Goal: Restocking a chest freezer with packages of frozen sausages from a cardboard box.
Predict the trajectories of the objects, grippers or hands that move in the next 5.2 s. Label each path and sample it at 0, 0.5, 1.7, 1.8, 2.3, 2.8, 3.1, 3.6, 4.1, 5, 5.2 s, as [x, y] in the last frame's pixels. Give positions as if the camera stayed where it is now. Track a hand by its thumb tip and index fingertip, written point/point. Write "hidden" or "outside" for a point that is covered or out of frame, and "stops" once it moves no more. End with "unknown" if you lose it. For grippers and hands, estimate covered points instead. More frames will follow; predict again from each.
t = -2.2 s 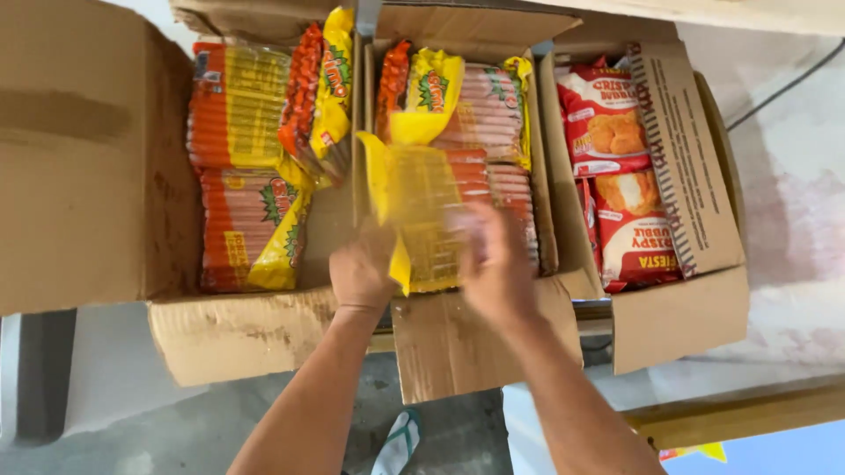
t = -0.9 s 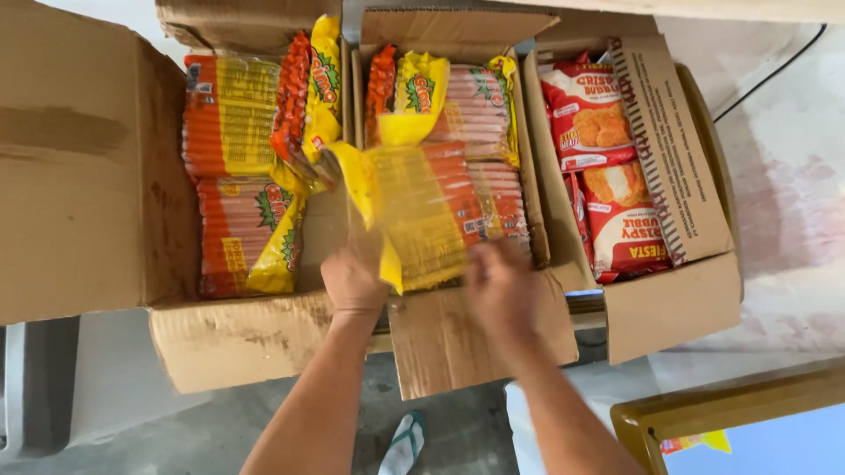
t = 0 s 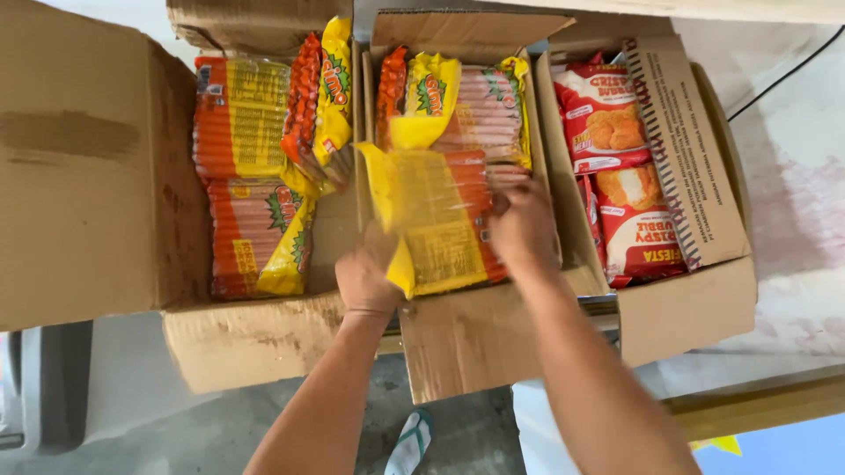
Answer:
yellow and orange sausage pack: [433, 219] [430, 229] [435, 234] [432, 246] [437, 226] [425, 213] [423, 226] [427, 224] [429, 188] [470, 202] [439, 225]
left hand: [403, 255]/[399, 236] [406, 257]/[405, 233] [407, 256]/[404, 243] [411, 253]/[406, 244] [405, 252]/[397, 236] [404, 255]/[406, 231] [406, 248]/[407, 227] [405, 249]/[405, 234] [394, 240]/[385, 229] [473, 230]/[482, 227] [486, 247]/[488, 238]
right hand: [494, 203]/[487, 194] [476, 213]/[483, 196] [475, 184]/[473, 175] [439, 187]/[432, 175] [470, 178]/[460, 168] [441, 214]/[436, 201] [464, 203]/[461, 196] [455, 202]/[451, 176] [401, 214]/[397, 194] [505, 201]/[465, 185] [502, 209]/[478, 202]

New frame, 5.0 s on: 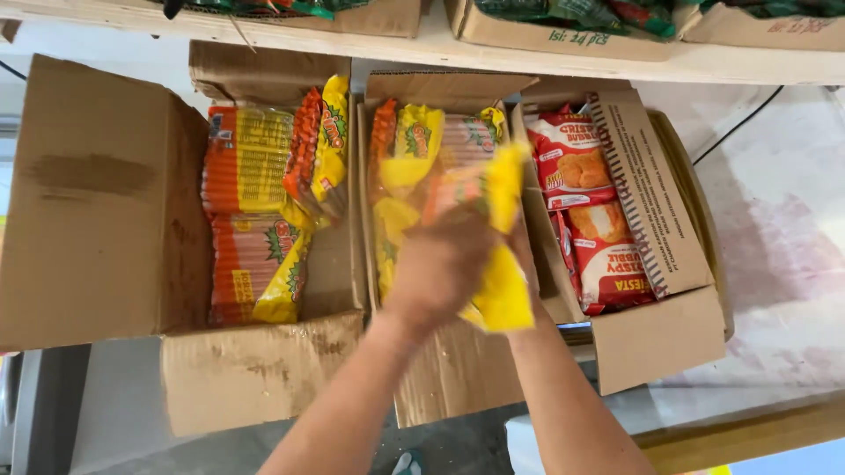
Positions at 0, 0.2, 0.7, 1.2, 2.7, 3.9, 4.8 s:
yellow and orange sausage pack: [478, 227] [448, 250] [443, 273] [455, 271] [678, 409] outside outside
small pink cloth: hidden hidden [439, 238] [499, 243] hidden hidden hidden
left hand: [484, 250]/[491, 248] [497, 264]/[498, 257] [404, 253]/[389, 254] [418, 234]/[393, 249] [591, 337]/[619, 360] outside/[819, 461] [777, 395]/[767, 396]
right hand: [509, 227]/[471, 214] [504, 237]/[481, 231] [454, 251]/[456, 213] [510, 253]/[508, 222] [708, 444]/[686, 423] outside outside

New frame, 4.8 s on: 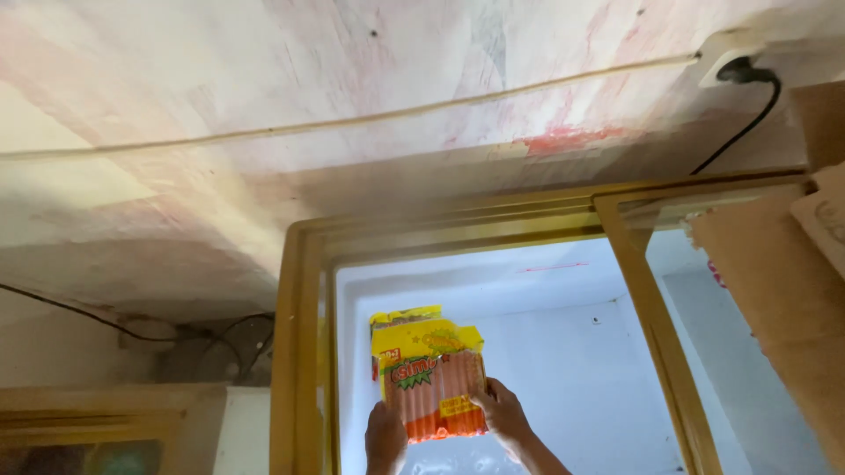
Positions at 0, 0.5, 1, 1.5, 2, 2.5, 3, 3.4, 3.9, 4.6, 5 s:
yellow and orange sausage pack: [433, 383] [423, 340] [413, 314] [411, 315] [412, 314] [409, 328] [409, 328] [409, 328] [409, 328] [409, 328] hidden
left hand: [390, 406]/[394, 408] [398, 363]/[396, 367] [419, 350]/[401, 319] [404, 344]/[401, 317] [395, 349]/[398, 319] [415, 368]/[403, 348] [434, 393]/[424, 371] [439, 413]/[427, 388] [402, 468]/[377, 440] unknown
right hand: [472, 392]/[471, 384] [450, 354]/[449, 350] [430, 318]/[436, 314] [437, 320]/[434, 340] [425, 356]/[435, 356] [437, 369]/[431, 357] [440, 392]/[439, 375] [443, 412]/[448, 395] outside/[390, 446] unknown

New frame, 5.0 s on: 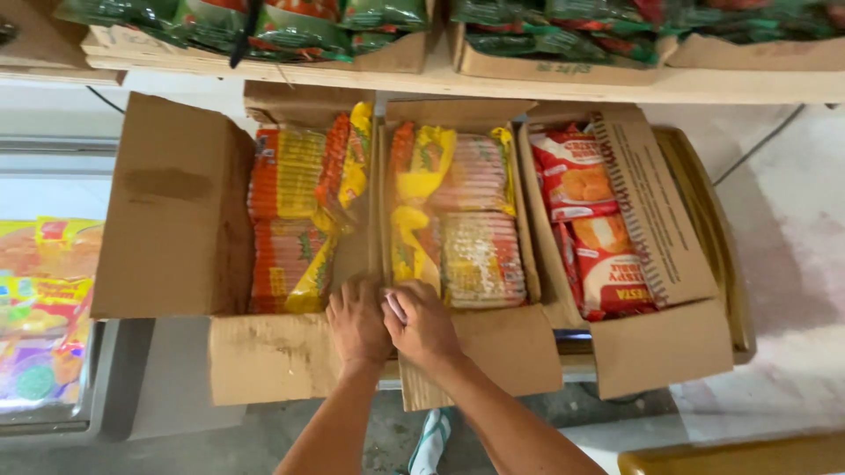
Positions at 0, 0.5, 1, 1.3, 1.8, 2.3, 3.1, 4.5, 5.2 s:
yellow and orange sausage pack: [291, 264] [291, 264] [313, 237] [318, 232] [310, 219] [413, 176] [456, 173] [461, 183] [448, 178]
small pink cloth: [395, 305] hidden hidden hidden hidden [477, 146] [423, 171] [439, 208] [475, 176]
left hand: [384, 299]/[374, 281] [314, 245]/[288, 236] [311, 237]/[269, 238] [301, 221]/[296, 248] [293, 190]/[305, 222] [363, 168]/[377, 168] [414, 172]/[420, 176] [397, 168]/[405, 184] [437, 179]/[407, 189]
right hand: [387, 304]/[388, 293] [316, 231]/[332, 232] [324, 231]/[336, 236] [328, 224]/[334, 227] [326, 194]/[333, 180] [446, 156]/[446, 150] [431, 169]/[433, 150] [438, 224]/[445, 225] [468, 185]/[472, 162]

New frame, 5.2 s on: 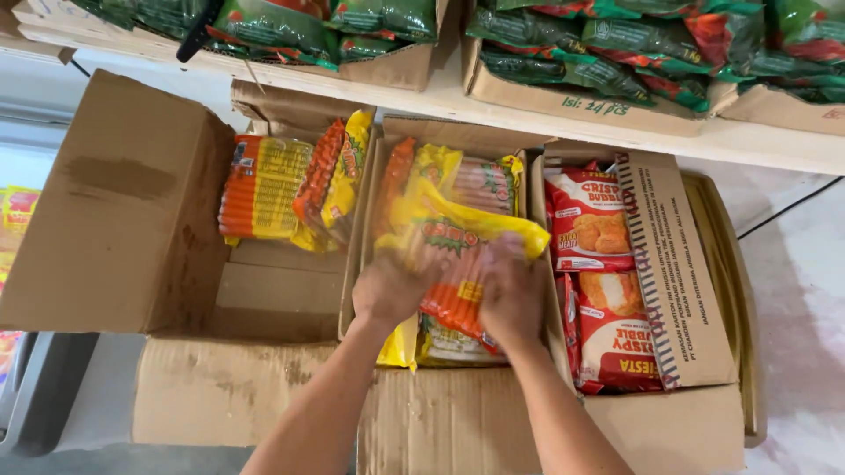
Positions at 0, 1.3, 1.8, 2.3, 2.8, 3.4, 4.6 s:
yellow and orange sausage pack: [459, 264] [451, 246] [442, 226] [462, 230] [461, 240] [467, 244] [475, 244]
small pink cloth: [494, 257] [499, 276] [490, 260] [481, 245] [491, 235] hidden hidden
left hand: [444, 265]/[406, 271] [409, 231]/[388, 208] [403, 225]/[382, 204] [426, 233]/[403, 207] [430, 248]/[410, 215] [418, 249]/[408, 215] [408, 257]/[389, 215]
right hand: [485, 268]/[490, 238] [495, 279]/[503, 277] [481, 280]/[482, 269] [472, 254]/[504, 222] [488, 236]/[494, 221] [475, 228]/[476, 214] [467, 279]/[469, 254]

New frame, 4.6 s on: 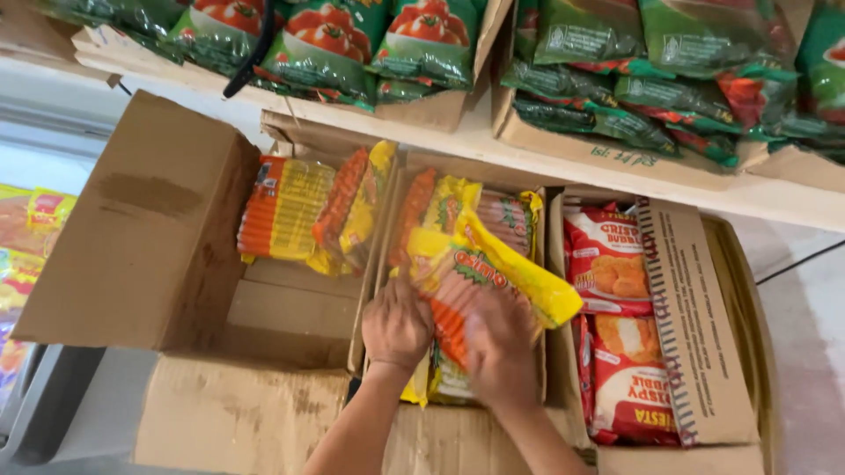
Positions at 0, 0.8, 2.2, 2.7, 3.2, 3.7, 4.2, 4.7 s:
yellow and orange sausage pack: [486, 290] [464, 299] [448, 262] [435, 246] [420, 265] [431, 267] [429, 259] [427, 248]
small pink cloth: hidden hidden [424, 269] [418, 239] [443, 208] [460, 203] [467, 193] [472, 226]
left hand: [419, 299]/[403, 257] [502, 350]/[491, 270] [440, 290]/[430, 274] [445, 293]/[438, 264] [437, 296]/[428, 267] [446, 294]/[439, 276] [443, 290]/[435, 278] [435, 290]/[435, 270]
right hand: [476, 325]/[479, 300] [508, 271]/[494, 257] [445, 291]/[449, 266] [421, 271]/[414, 259] [443, 234]/[439, 231] [464, 216]/[460, 200] [459, 237]/[448, 226] [468, 235]/[471, 212]

